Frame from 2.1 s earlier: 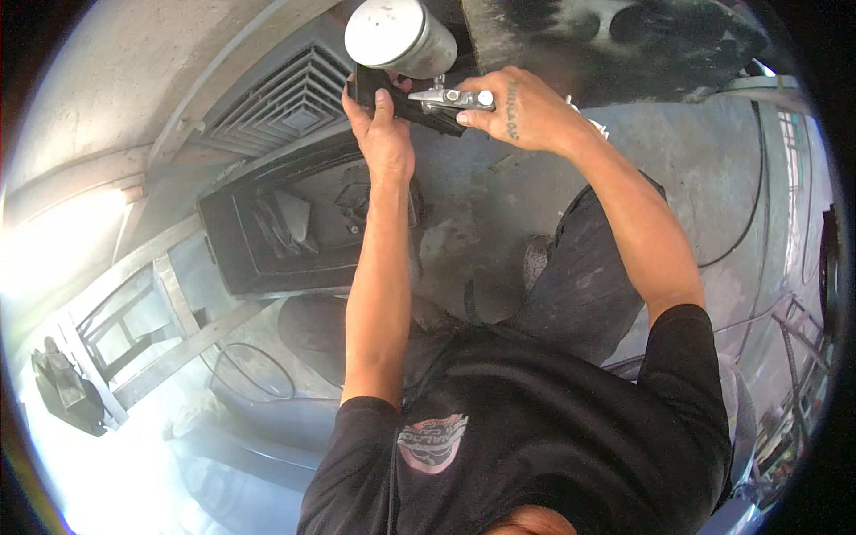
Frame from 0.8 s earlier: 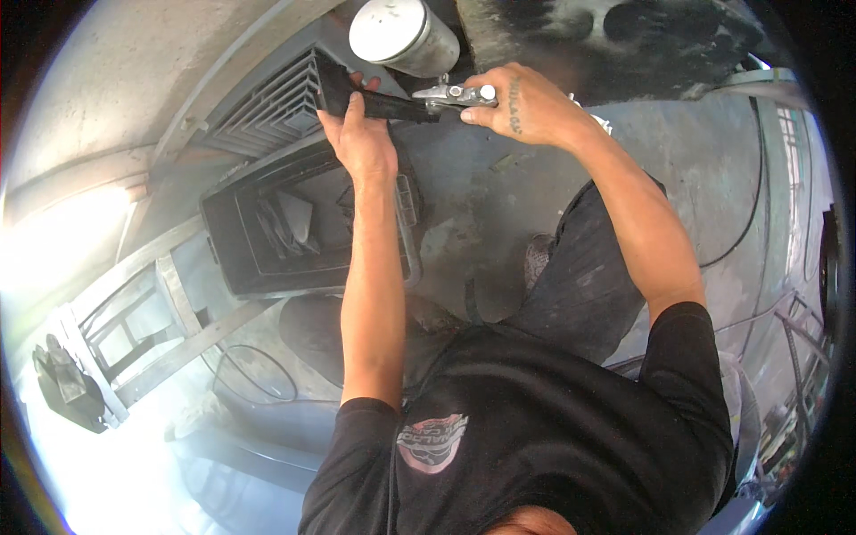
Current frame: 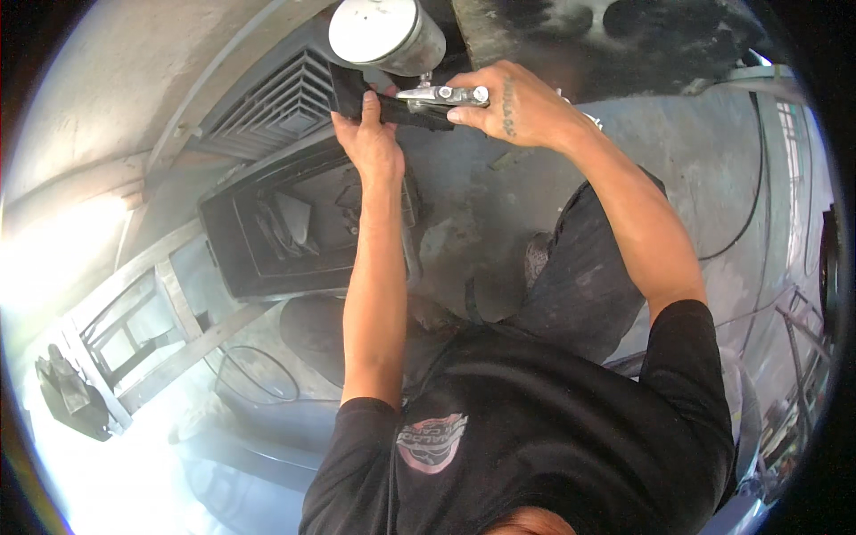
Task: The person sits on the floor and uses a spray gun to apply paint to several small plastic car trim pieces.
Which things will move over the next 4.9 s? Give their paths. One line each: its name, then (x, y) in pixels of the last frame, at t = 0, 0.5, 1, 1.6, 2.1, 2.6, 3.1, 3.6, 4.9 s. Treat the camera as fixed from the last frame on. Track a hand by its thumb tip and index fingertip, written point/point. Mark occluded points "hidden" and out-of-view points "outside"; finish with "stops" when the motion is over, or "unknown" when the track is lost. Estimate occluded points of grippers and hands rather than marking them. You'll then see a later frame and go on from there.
metal spray gun with white-lidded cup: (423, 76) (439, 80) (438, 78) (424, 73) (441, 60) (447, 63) (437, 80) (432, 104) (439, 75)
black angled plastic trim piece: (380, 104) (352, 101) (376, 101) (422, 127) (420, 126) (431, 121) (414, 144) (415, 144) (420, 170)
left hand: (374, 94)/(356, 83) (344, 91)/(323, 84) (367, 93)/(343, 84) (402, 98)/(390, 91) (419, 112)/(406, 97) (415, 136)/(422, 111) (400, 153)/(416, 135) (398, 142)/(411, 119) (411, 198)/(423, 182)
right hand: (458, 116)/(461, 103) (473, 117)/(474, 92) (471, 116)/(472, 98) (454, 112)/(450, 98) (472, 100)/(467, 76) (481, 106)/(486, 78) (472, 128)/(475, 93) (475, 141)/(477, 109) (468, 114)/(471, 96)

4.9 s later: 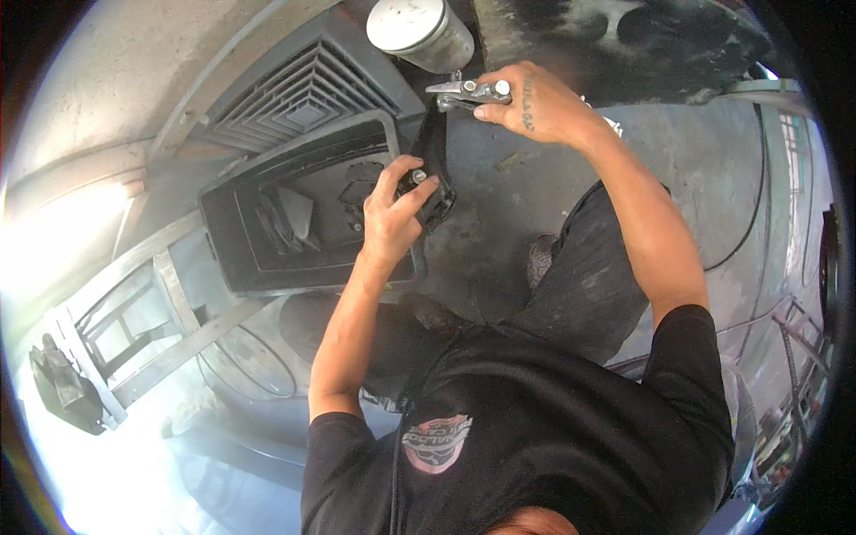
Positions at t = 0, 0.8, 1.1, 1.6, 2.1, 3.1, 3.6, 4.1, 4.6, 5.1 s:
metal spray gun with white-lidded cup: (453, 72) (467, 94) (463, 88) (473, 73) (474, 69) (482, 80) (479, 73) (481, 74) (476, 67) (460, 99)
black angled plastic trim piece: (431, 167) (439, 130) (435, 125) (440, 128) (276, 215) (305, 188) hidden hidden hidden hidden
black plastic trim piece with metal stud: (356, 201) (356, 201) (356, 201) (356, 201) (356, 201) (356, 201) (352, 201) (296, 215) (333, 154) (435, 133)
left hand: (420, 195)/(433, 180) (420, 136)/(434, 111) (416, 131)/(430, 106) (422, 144)/(430, 109) (263, 206)/(249, 217) (318, 193)/(308, 178) (377, 219)/(382, 210) (341, 203)/(326, 203) (385, 134)/(379, 119) (445, 114)/(428, 102)
right hand: (482, 112)/(484, 95) (498, 133)/(503, 103) (499, 127)/(503, 93) (504, 111)/(503, 82) (499, 103)/(485, 72) (503, 122)/(488, 88) (504, 114)/(490, 83) (507, 109)/(489, 80) (508, 108)/(490, 78) (500, 129)/(498, 110)

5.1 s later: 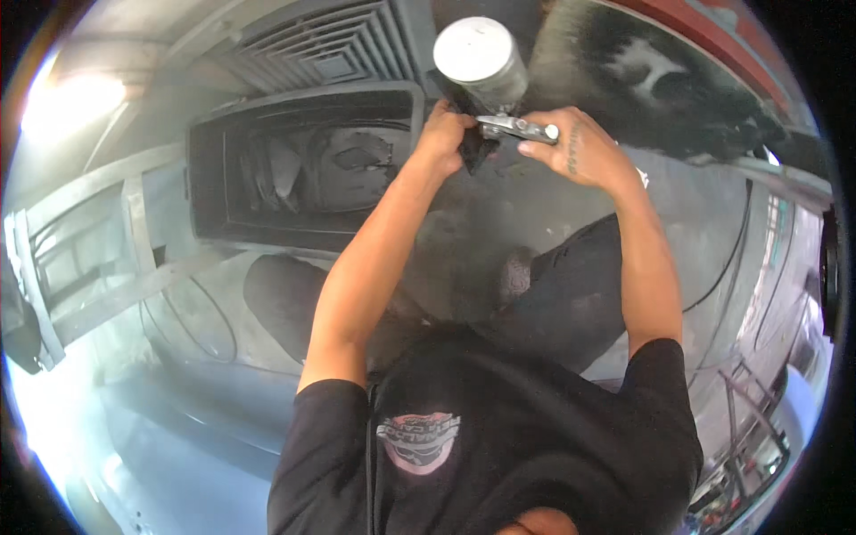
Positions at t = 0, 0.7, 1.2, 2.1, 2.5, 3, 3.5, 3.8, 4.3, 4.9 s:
metal spray gun with white-lidded cup: (498, 107) (503, 124) (495, 128) (499, 121) (504, 119) (502, 119) (503, 115) (502, 112) (502, 110) (510, 97)
black plastic trim piece with metal stud: (468, 131) (479, 150) (474, 152) (481, 158) (470, 148) (474, 155) (480, 164) stops
left hand: (473, 116)/(456, 100) (476, 131)/(487, 127) (472, 128)/(484, 128) (472, 132)/(487, 131) (465, 131)/(481, 131) (476, 142)/(481, 131) (479, 159)/(481, 137) (479, 167)/(480, 140) (476, 179)/(481, 152) (473, 191)/(475, 154)
right hand: (528, 146)/(528, 128) (535, 168)/(535, 155) (526, 172)/(524, 153) (529, 164)/(529, 151) (532, 157)/(534, 137) (532, 156)/(538, 143) (528, 154)/(532, 137) (524, 156)/(527, 137) (524, 150)/(528, 131) (527, 141)/(535, 121)

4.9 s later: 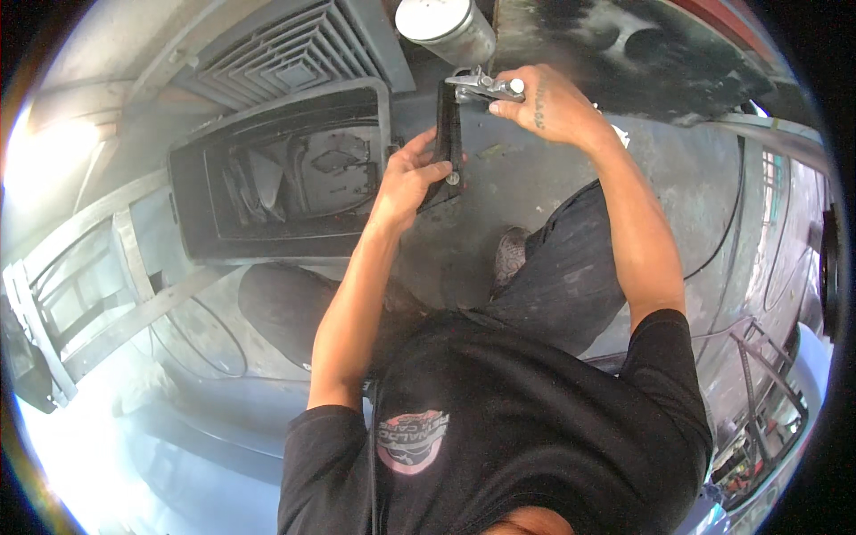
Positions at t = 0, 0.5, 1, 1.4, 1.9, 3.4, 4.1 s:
metal spray gun with white-lidded cup: (472, 68) (465, 76) (477, 61) (478, 59) (473, 74) (463, 87) (456, 91)
black plastic trim piece with metal stud: (448, 144) (450, 146) (449, 146) (449, 143) (447, 136) stops
left hand: (449, 168)/(448, 132) (450, 168)/(446, 133) (448, 172)/(442, 137) (449, 173)/(442, 137) (450, 155)/(439, 126) (410, 87)/(442, 93) (421, 101)/(449, 98)
right hand: (496, 110)/(503, 89) (491, 116)/(494, 94) (499, 101)/(503, 82) (499, 99)/(502, 84) (499, 116)/(502, 93) (497, 126)/(497, 101) (494, 130)/(493, 114)

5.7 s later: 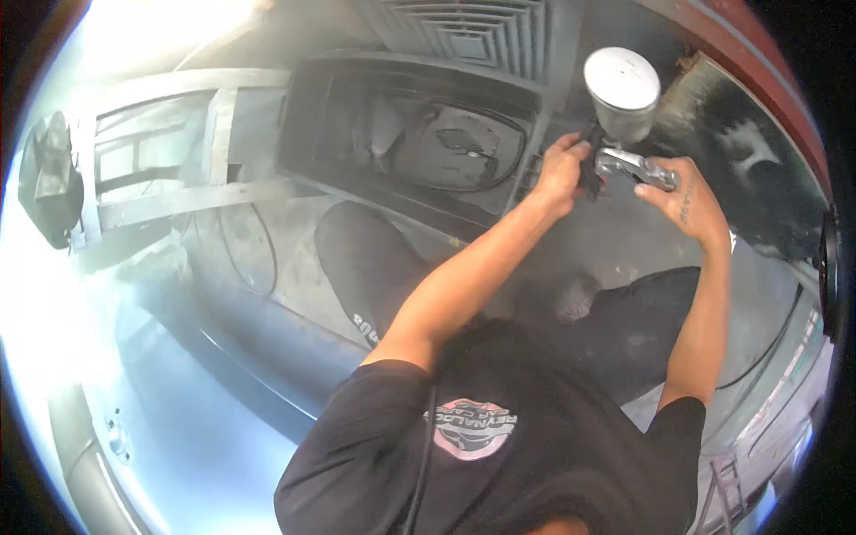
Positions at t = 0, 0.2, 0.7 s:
metal spray gun with white-lidded cup: (626, 142) (622, 140) (675, 145)
black plastic trim piece with metal stud: (590, 163) (581, 172) (536, 209)
left hand: (583, 145)/(581, 137) (581, 163)/(573, 147) (508, 255)/(507, 213)
right hand: (634, 191)/(644, 164) (630, 196)/(631, 161) (689, 225)/(691, 164)

